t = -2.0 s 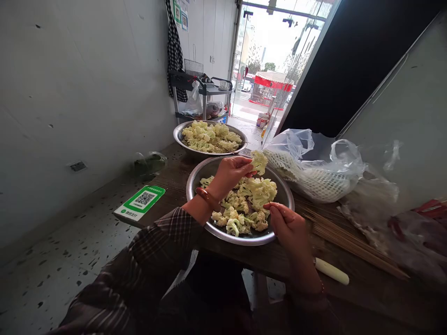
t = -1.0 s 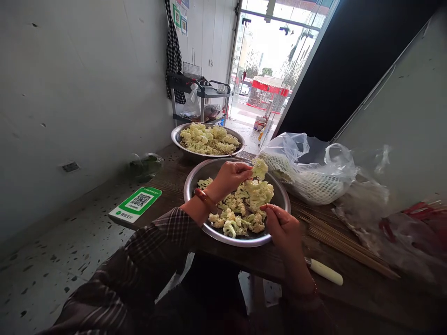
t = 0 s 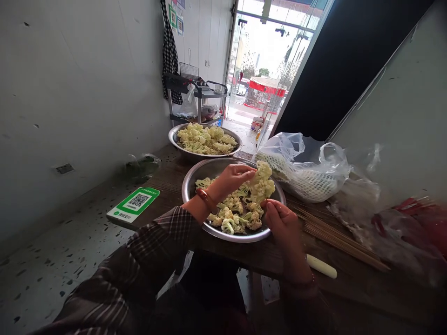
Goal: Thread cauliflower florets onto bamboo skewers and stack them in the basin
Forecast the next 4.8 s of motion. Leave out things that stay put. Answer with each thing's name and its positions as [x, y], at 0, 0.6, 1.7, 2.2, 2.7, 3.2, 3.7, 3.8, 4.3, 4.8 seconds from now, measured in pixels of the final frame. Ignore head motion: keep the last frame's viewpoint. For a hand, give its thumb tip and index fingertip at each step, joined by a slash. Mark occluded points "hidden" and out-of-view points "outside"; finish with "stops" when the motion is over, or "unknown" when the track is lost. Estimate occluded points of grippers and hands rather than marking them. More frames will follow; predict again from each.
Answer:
bamboo skewer with cauliflower: [263, 189] [259, 188] [253, 176] [258, 176] [257, 176] [260, 177] [260, 180] [257, 180] stops
cauliflower floret: [263, 170] [260, 170] [254, 159] [258, 158] [258, 157] [259, 159] [260, 161] [259, 161] [254, 162] [255, 162]
left hand: [258, 173]/[258, 176] [263, 176]/[259, 180] [256, 171]/[253, 165] [262, 175]/[257, 169] [262, 171]/[257, 167] [265, 176]/[261, 170] [264, 172]/[260, 166] [261, 167]/[257, 162] [259, 170]/[253, 165] [258, 163]/[255, 165]
right hand: [267, 203]/[259, 208] [263, 202]/[255, 203] [256, 191]/[247, 195] [260, 190]/[251, 190] [257, 190]/[248, 194] [262, 191]/[251, 195] [262, 193]/[252, 193] [260, 193]/[251, 194] [258, 195]/[250, 199] [258, 194]/[250, 199]

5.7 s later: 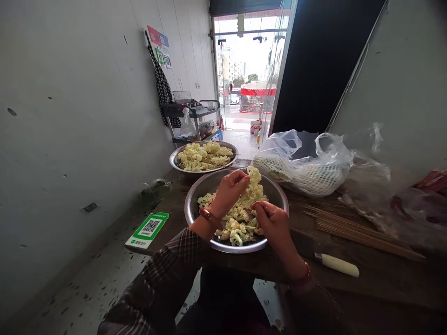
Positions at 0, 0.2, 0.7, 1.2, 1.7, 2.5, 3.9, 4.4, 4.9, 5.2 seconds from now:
bamboo skewer with cauliflower: [254, 191] [250, 189] [248, 192] [258, 184] [270, 186] [267, 186] [242, 198] stops
cauliflower floret: [254, 176] [249, 175] [247, 178] [262, 173] [275, 176] [271, 173] [242, 184] stops
cauliflower floret: hidden hidden hidden hidden hidden [237, 196] [230, 177] stops
left hand: [250, 179]/[245, 185] [248, 177]/[246, 182] [247, 179]/[242, 183] [238, 175]/[240, 175] [246, 204]/[250, 204] [239, 197]/[237, 195] [230, 174]/[228, 171] [230, 176]/[227, 173] [231, 176]/[227, 167] [234, 177]/[231, 163]
right hand: [255, 204]/[250, 214] [252, 203]/[248, 213] [251, 204]/[245, 209] [262, 202]/[256, 205] [272, 203]/[265, 203] [271, 205]/[264, 204] [252, 214]/[249, 217] stops

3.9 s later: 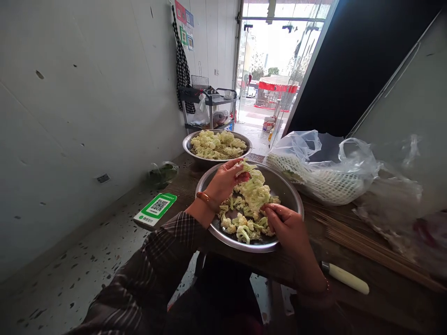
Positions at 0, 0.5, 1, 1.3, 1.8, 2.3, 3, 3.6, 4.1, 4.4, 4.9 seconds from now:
cauliflower floret: [245, 167] [245, 167] [246, 166] [247, 165] [246, 166] [248, 167] [251, 169] [256, 174] [251, 172] [247, 171] [247, 171]
left hand: [246, 165]/[244, 162] [247, 166]/[243, 163] [248, 167]/[244, 157] [251, 168]/[248, 154] [249, 166]/[244, 158] [249, 167]/[245, 163] [253, 168]/[246, 167] [257, 174]/[253, 173] unknown

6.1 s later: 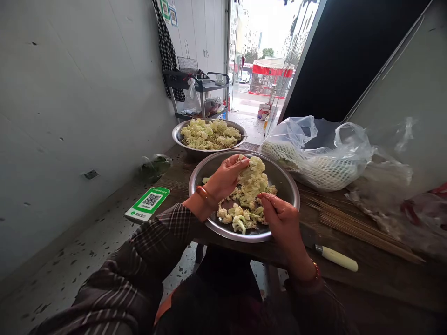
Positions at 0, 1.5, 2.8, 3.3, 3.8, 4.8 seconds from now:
bamboo skewer with cauliflower: [254, 178] [223, 137] [211, 138] hidden hidden hidden
left hand: [254, 160]/[248, 165] [191, 158]/[191, 160] [196, 165]/[200, 168] [177, 153]/[177, 156] unknown
right hand: [262, 198]/[254, 196] [230, 140]/[231, 146] [214, 146]/[211, 138] [287, 166]/[281, 160] [366, 202]/[351, 197] [314, 199]/[314, 202]

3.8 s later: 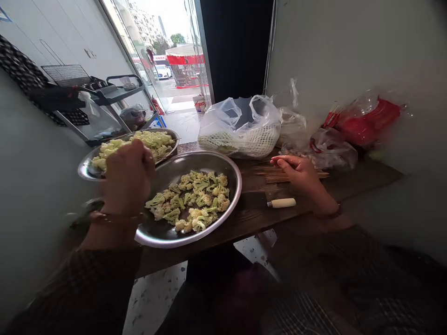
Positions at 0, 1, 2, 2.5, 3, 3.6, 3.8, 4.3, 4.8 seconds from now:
bamboo skewer: hidden hidden [247, 160] [193, 181] [201, 185] [214, 185] [214, 184] [218, 180] [206, 180]
cauliflower floret: hidden hidden hidden hidden hidden hidden [187, 194] [182, 185] [195, 174]
right hand: [277, 160]/[270, 160] [259, 171]/[261, 173] [247, 161]/[249, 161] [204, 183]/[196, 183] [203, 188]/[202, 188] [212, 185]/[215, 189] [213, 185]/[216, 189] [216, 181]/[216, 186] [210, 188]/[203, 181]

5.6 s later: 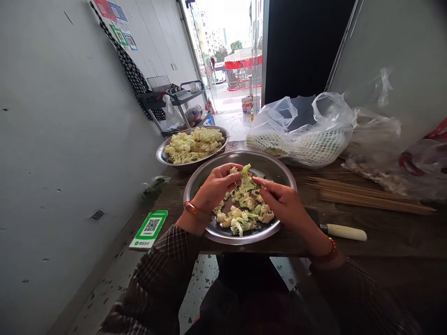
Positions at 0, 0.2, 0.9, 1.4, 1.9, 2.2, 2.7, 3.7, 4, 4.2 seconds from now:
bamboo skewer: [254, 180] [253, 179] [253, 179] [254, 181] [257, 182] [258, 183] [257, 186] [269, 177] [269, 178] [267, 180]
cauliflower floret: [242, 172] [244, 173] [245, 173] [245, 175] [250, 177] [252, 177] [249, 178] [261, 173] [262, 173] [259, 177]
cauliflower floret: hidden hidden hidden hidden hidden hidden hidden [258, 213] [248, 192] [241, 176]
left hand: [247, 175]/[246, 172] [247, 175]/[247, 172] [247, 174]/[243, 172] [247, 177]/[244, 175] [253, 182]/[250, 180] [253, 178]/[250, 176] [251, 174]/[244, 179] [256, 221]/[254, 220] unknown
right hand: [261, 191]/[251, 180] [261, 191]/[251, 180] [261, 191]/[251, 179] [262, 192]/[252, 181] [263, 190]/[252, 184] [259, 189]/[254, 187] [261, 192]/[255, 188] [269, 181]/[265, 178] [269, 182]/[265, 178] [267, 184]/[263, 182]

